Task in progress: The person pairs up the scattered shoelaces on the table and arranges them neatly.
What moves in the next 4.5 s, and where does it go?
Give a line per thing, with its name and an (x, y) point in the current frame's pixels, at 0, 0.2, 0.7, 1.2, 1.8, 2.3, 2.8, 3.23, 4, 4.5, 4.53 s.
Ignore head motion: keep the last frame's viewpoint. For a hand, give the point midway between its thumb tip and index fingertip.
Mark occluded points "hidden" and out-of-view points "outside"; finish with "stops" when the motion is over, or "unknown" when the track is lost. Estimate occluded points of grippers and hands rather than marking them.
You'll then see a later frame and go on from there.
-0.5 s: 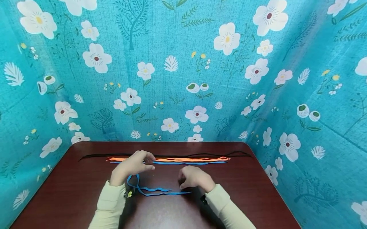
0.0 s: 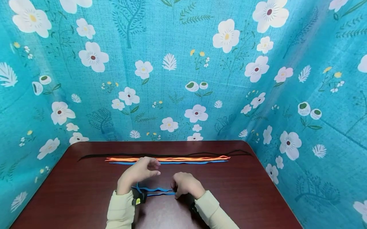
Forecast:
blue shoelace: (147, 189) (148, 189) (149, 190) (146, 187) (146, 186) (147, 181) (147, 179) (163, 166) (161, 164) (155, 162) (155, 162)
left hand: (163, 170) (163, 171) (165, 175) (174, 176) (175, 173) (171, 170) (169, 169) (167, 168) (163, 167) (157, 164) (156, 164)
right hand: (178, 195) (178, 196) (178, 187) (177, 173) (182, 169) (189, 165) (195, 163) (201, 161) (210, 159) (218, 156) (219, 156)

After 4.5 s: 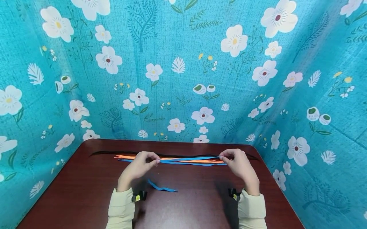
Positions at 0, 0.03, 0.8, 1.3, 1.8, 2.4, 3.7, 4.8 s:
blue shoelace: (161, 160) (161, 160) (170, 157) (174, 155) (176, 155) (175, 158) (176, 171) (175, 171)
left hand: (163, 162) (162, 162) (150, 157) (147, 154) (142, 152) (138, 153) (123, 165) (117, 170)
right hand: (224, 158) (224, 158) (234, 157) (239, 157) (242, 159) (240, 161) (240, 175) (242, 175)

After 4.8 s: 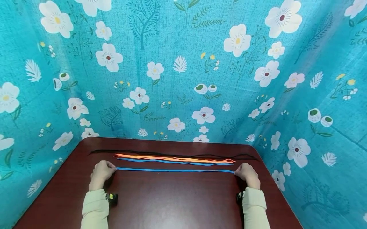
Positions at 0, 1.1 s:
left hand: (117, 169) (119, 162)
right hand: (242, 175) (238, 168)

